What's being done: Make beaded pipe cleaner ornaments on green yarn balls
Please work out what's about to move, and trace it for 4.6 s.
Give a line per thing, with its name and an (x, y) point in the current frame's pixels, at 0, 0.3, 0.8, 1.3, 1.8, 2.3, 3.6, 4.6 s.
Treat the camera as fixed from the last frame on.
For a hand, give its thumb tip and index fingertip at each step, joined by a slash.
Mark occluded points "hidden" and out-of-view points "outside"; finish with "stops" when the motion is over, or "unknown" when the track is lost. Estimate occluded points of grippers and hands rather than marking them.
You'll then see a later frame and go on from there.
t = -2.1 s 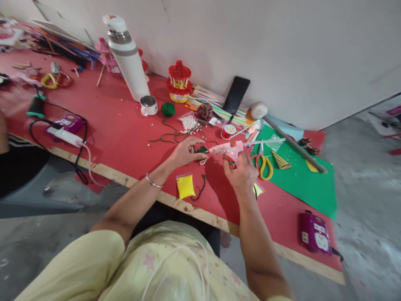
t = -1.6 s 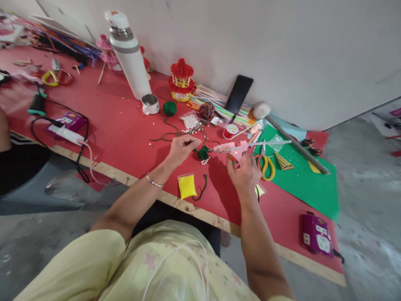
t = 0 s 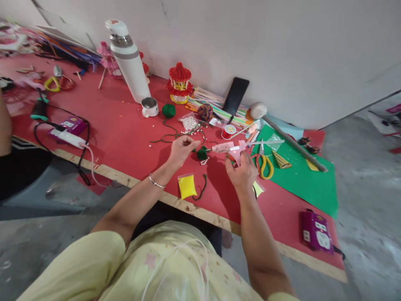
pink hot glue gun: (234, 150) (234, 149) (250, 155) (270, 167) (264, 165) (267, 168) stops
bright yellow packet: (187, 186) (187, 186) (187, 186) (187, 186) (187, 186) (188, 190) (170, 185) (170, 185)
left hand: (201, 141)/(194, 146) (197, 136)/(193, 149) (204, 148)/(202, 149) (199, 141)/(196, 152) (198, 155)/(189, 159) (184, 193)/(188, 186) (208, 132)/(204, 136) (224, 118)/(217, 126)
right hand: (228, 157)/(238, 150) (227, 156)/(238, 151) (246, 164)/(256, 160) (270, 176)/(274, 179) (260, 171)/(266, 165) (218, 172)/(216, 171) (227, 135)/(224, 134) (151, 186)/(154, 181)

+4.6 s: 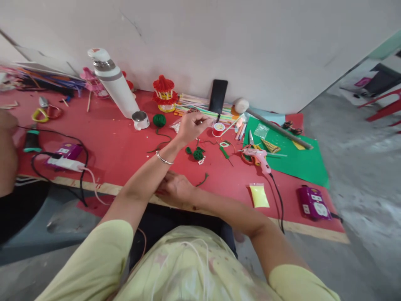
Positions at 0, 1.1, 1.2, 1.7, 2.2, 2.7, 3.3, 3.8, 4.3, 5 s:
green yarn ball ornament: (199, 154) (200, 146) (199, 142) (202, 139) (199, 148) (195, 154) (194, 156) (196, 145) (197, 141) (198, 140)
small beaded green pipe cleaner piece: (189, 150) (189, 150) (189, 150) (189, 150) (189, 150) (189, 150) (188, 148) (190, 135) (191, 135) (200, 147)
left hand: (211, 118)/(206, 126) (201, 153)/(206, 147) (202, 149)/(205, 141) (202, 129)/(200, 138) (198, 123)/(194, 130) (187, 144)/(188, 143) (192, 150)/(192, 150) (193, 138)/(193, 137) (196, 137)/(197, 136) (202, 145)/(202, 137)
right hand: (156, 194)/(157, 189) (209, 134)/(207, 138) (207, 137)/(205, 137) (200, 142)/(200, 137) (197, 152)/(195, 149) (199, 158)/(195, 153) (199, 160)/(196, 156) (200, 148)/(197, 143) (200, 144)/(198, 141) (201, 138)/(202, 139)

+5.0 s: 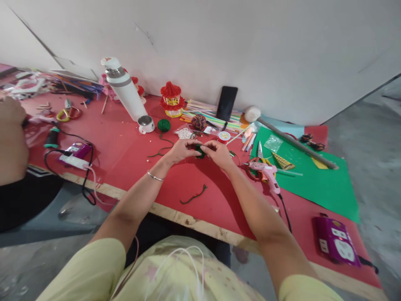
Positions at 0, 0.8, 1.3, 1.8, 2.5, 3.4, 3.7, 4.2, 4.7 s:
green yarn ball ornament: (198, 149) (196, 145) (193, 140) (185, 135) (173, 129) (174, 130) (175, 131) (177, 130) (182, 135)
left hand: (201, 155)/(203, 145) (198, 144)/(195, 140) (194, 137)/(190, 136) (184, 131)/(182, 131) (172, 125)/(170, 126) unknown
right hand: (201, 147)/(203, 148) (203, 148)/(203, 143) (198, 153)/(200, 155) (188, 185)/(186, 177) (180, 175)/(178, 165) (172, 162)/(171, 151) (152, 185)/(164, 166) (203, 205)/(223, 192) (165, 180)/(174, 165)

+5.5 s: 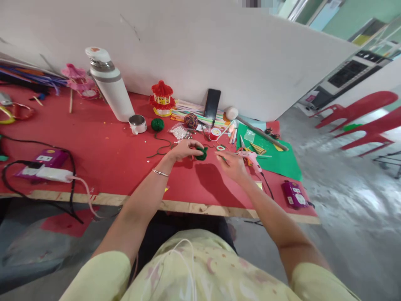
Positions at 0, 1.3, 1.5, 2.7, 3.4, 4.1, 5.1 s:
green yarn ball ornament: (201, 154) (204, 147) (205, 149) (207, 165) stops
left hand: (203, 154)/(204, 149) (204, 148)/(202, 145) (205, 144)/(203, 146) (203, 148)/(202, 149) (203, 147)/(202, 149) (202, 141)/(202, 146) (206, 148)/(203, 149)
right hand: (220, 157)/(214, 154) (204, 152)/(201, 144) (204, 152)/(201, 145) (207, 148)/(203, 147) (207, 149)/(204, 146) (208, 150)/(206, 154) (208, 148)/(205, 152)

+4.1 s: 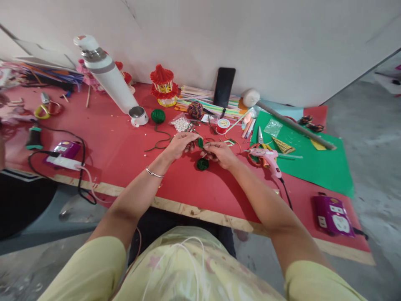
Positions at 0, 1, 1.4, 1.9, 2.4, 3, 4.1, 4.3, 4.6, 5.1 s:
green yarn ball ornament: (202, 165) (202, 165) (202, 165) (202, 155) (203, 148) (202, 146) (203, 145) (203, 146) (204, 141) (202, 141)
small beaded green pipe cleaner piece: (200, 144) (201, 140) (198, 142) (197, 141) (199, 140) (198, 136) (196, 135) hidden hidden hidden
left hand: (198, 136)/(200, 141) (202, 144)/(200, 144) (198, 144)/(196, 145) (196, 142)/(196, 143) (199, 143)/(199, 144) (200, 140)/(196, 141) (196, 139)/(194, 138) unknown
right hand: (203, 147)/(204, 151) (203, 145)/(203, 149) (199, 159)/(200, 152) (199, 162)/(198, 150) (199, 154)/(203, 141) (200, 152)/(202, 138) (202, 151)/(202, 140) (202, 151)/(201, 141) (203, 150)/(204, 135) (210, 146)/(210, 129)

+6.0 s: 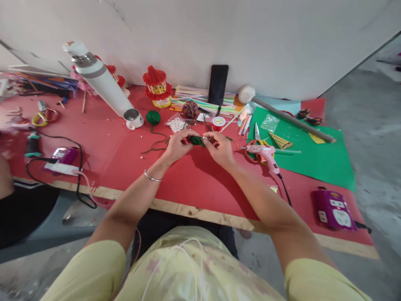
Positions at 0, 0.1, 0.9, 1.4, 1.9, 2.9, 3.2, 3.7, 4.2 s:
left hand: (193, 145)/(198, 138) (192, 145)/(198, 137) (197, 141)/(197, 138) (198, 143)/(199, 142) (198, 145)/(199, 143) (197, 143)/(198, 138) (198, 142)/(198, 138) (198, 141)/(199, 137) (201, 146)/(200, 143)

